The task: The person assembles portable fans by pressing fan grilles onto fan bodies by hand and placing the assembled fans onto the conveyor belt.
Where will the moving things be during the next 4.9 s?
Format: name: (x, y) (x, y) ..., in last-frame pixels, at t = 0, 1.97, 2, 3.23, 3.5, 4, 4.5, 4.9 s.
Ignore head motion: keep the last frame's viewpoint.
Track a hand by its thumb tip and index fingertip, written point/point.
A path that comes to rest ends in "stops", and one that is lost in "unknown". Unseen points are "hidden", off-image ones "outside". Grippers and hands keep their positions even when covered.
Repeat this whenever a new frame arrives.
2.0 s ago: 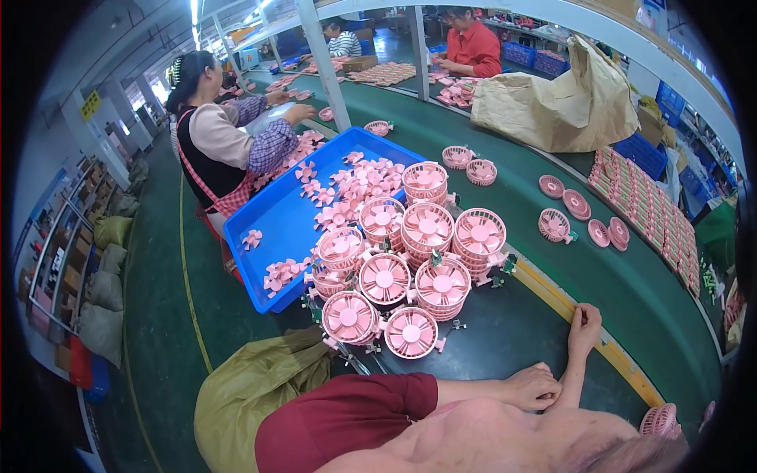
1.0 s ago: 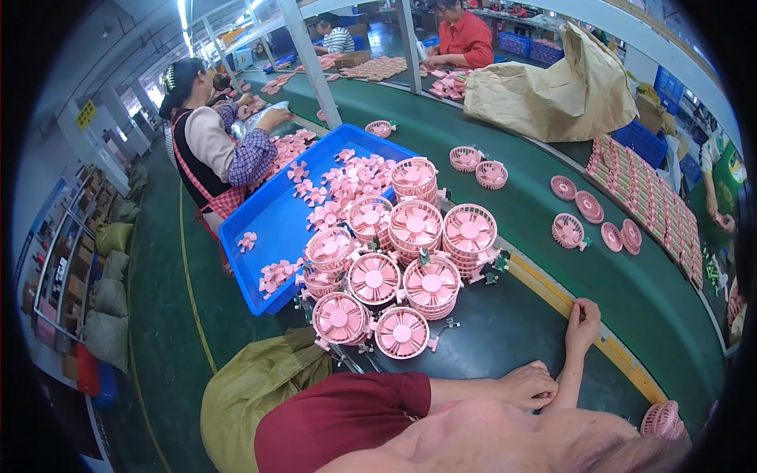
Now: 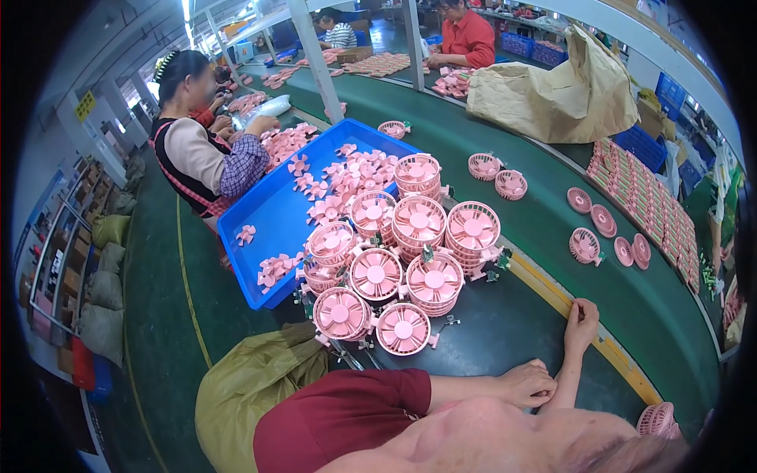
pink fan body: (584, 246) (584, 246) (584, 246) (584, 246) (584, 246) (584, 246) (629, 335) (499, 272)
round pink fan grille: (641, 251) (662, 279) (661, 279) (561, 342) stops
round pink fan grille: hidden (656, 283) (656, 283) (547, 353) (544, 362) (543, 360) (543, 370) (541, 355)
round pink fan grille: (623, 251) (652, 284) (651, 285) (520, 395) stops
round pink fan grille: (603, 220) (603, 220) (603, 220) (670, 250) (632, 238) (651, 282) (654, 326) (577, 277)
round pink fan grille: hidden hidden hidden hidden hidden (648, 285) (653, 328) (571, 284)
round pink fan grille: (578, 200) (578, 200) (578, 200) (578, 200) (629, 238) (638, 284) (640, 330) (564, 273)
left hand: (544, 398)/(539, 396) (542, 403)/(538, 401) (542, 403)/(538, 401) (548, 359)/(556, 345) (546, 364)/(554, 350) (548, 360)/(553, 346) (552, 365)/(557, 352) (545, 349)/(550, 349)
right hand: (575, 306)/(575, 304) (659, 285)/(664, 279) (661, 286)/(665, 280) (654, 247)/(660, 237) (623, 249)/(634, 228) (646, 281)/(647, 272) (646, 329)/(648, 314) (566, 296)/(566, 272)

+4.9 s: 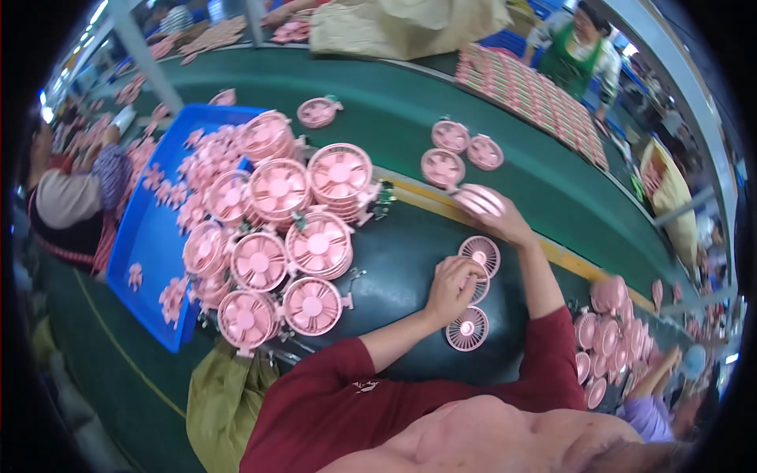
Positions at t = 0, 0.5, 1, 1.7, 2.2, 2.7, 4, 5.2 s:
pink fan body: (450, 136) (450, 136) (450, 136) (450, 136) (407, 179) (414, 184) stops
pink fan body: (484, 151) (484, 151) (484, 151) (484, 151) (484, 151) (490, 211) (535, 235) (562, 237)
round pink fan grille: (472, 285) (471, 286) (470, 281) (466, 290) (469, 288) (469, 289) (491, 319) (491, 319)
round pink fan grille: (484, 197) (479, 118) (473, 116) (489, 128) (474, 121) (525, 144) (574, 261) (561, 238)
round pink fan grille: (478, 202) (475, 123) (467, 123) (487, 133) (477, 129) (524, 150) (536, 250) (537, 251)
round pink fan grille: (472, 207) (471, 118) (468, 121) (474, 136) (457, 142) (508, 163) (533, 279) (533, 279)
left hand: (475, 278)/(479, 276) (472, 282)/(477, 280) (469, 277)/(474, 275) (471, 284)/(474, 283) (473, 282)/(477, 280) (472, 281)/(477, 280) (494, 211)/(476, 207) (492, 201)/(499, 192)
right hand: (477, 217)/(468, 190) (463, 125)/(475, 113) (463, 128)/(457, 127) (477, 133)/(477, 131) (489, 128)/(465, 121) (537, 150)/(512, 143) (534, 243)/(540, 233) (488, 227)/(508, 198)

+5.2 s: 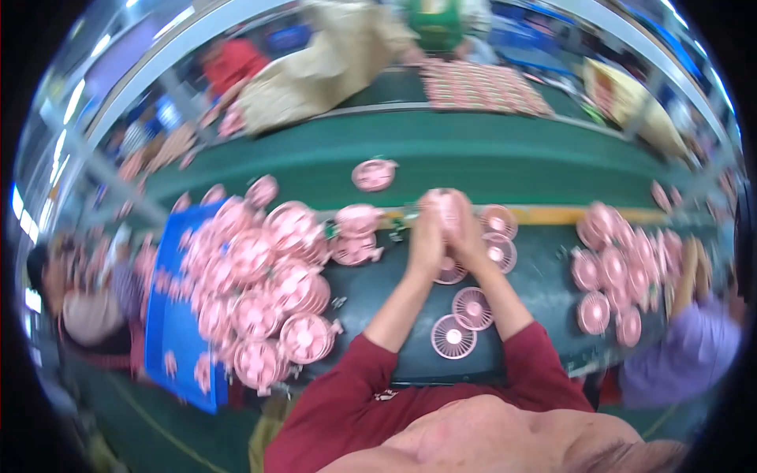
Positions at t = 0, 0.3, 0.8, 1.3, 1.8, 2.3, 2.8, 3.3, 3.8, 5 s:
pink fan body: (357, 220) (357, 220) (357, 220) (357, 220) (357, 220) (357, 220) (357, 220) (357, 220) (352, 217) (425, 217)
pink fan body: (440, 213) (438, 233) (428, 248) (443, 215) (529, 174) (562, 172) stops
pink fan body: (374, 175) (374, 175) (374, 175) (374, 175) (422, 166) (444, 174) (449, 203) (455, 196) (499, 179) (543, 174)
round pink fan grille: (450, 268) (450, 268) (450, 268) (450, 268) (450, 268) (450, 268) (450, 268) (450, 268) (450, 268) (431, 217)
round pink fan grille: (450, 213) (422, 250) (415, 263) (448, 215) (531, 171) (563, 169) stops
round pink fan grille: (498, 222) (498, 222) (498, 222) (498, 222) (498, 222) (496, 199) (446, 206) (452, 199) (499, 177) (548, 171)
left hand: (428, 204)/(438, 193) (455, 223)/(450, 201) (455, 223)/(456, 211) (438, 210)/(442, 200) (419, 163)/(406, 152) (422, 164)/(414, 162) (414, 190)/(436, 189) (433, 202)/(427, 192) (405, 211)/(385, 178) (401, 199)/(420, 197)
right hand: (438, 227)/(452, 194) (465, 216)/(456, 200) (470, 225)/(456, 201) (452, 224)/(448, 199) (495, 202)/(513, 177) (490, 198)/(497, 189) (427, 226)/(436, 193) (445, 199)/(432, 189) (480, 183)/(499, 160) (413, 235)/(420, 195)

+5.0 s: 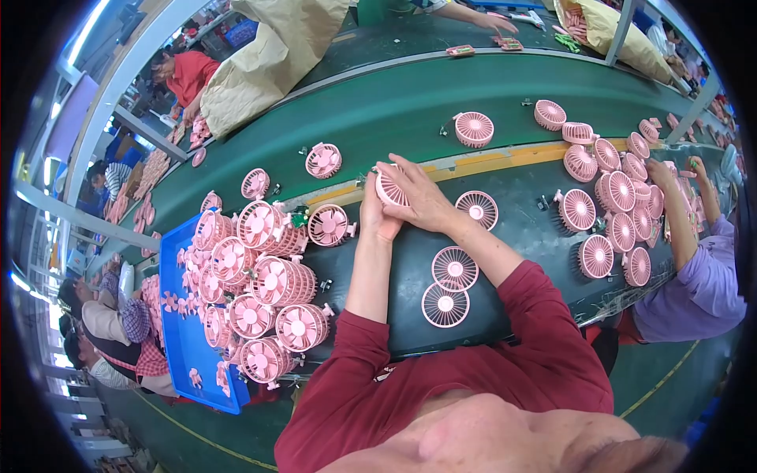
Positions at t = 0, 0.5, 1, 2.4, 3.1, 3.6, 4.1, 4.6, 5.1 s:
pink fan body: (387, 189) (391, 163) (454, 117) (522, 105) stops
pink fan body: (323, 160) (323, 160) (348, 147) (376, 186) (445, 125) (481, 109) stops
pink fan body: (255, 183) (255, 183) (255, 183) (255, 183) (255, 183) (348, 147) (414, 136) (452, 148) (450, 141)
round pink fan grille: (393, 188) (396, 163) (454, 114) (524, 102) stops
round pink fan grille: (454, 268) (454, 268) (454, 268) (454, 268) (454, 268) (434, 271) (442, 179) (401, 170) (397, 166)
round pink fan grille: (475, 212) (475, 212) (475, 212) (383, 184) (446, 123) (482, 106) stops
left hand: (368, 172)/(389, 165) (386, 157)/(383, 149) (359, 145)/(335, 133) (361, 176)/(378, 167) (345, 156)/(335, 140) (332, 146)/(334, 141) (355, 140)/(353, 136) (368, 156)/(390, 150) (365, 158)/(376, 157)
right hand: (384, 207)/(383, 165) (399, 156)/(386, 147) (437, 140)/(450, 112) (377, 205)/(379, 163) (429, 140)/(440, 111) (433, 300)/(412, 272) (427, 180)/(428, 170) (394, 170)/(395, 146) (380, 179)/(390, 144)

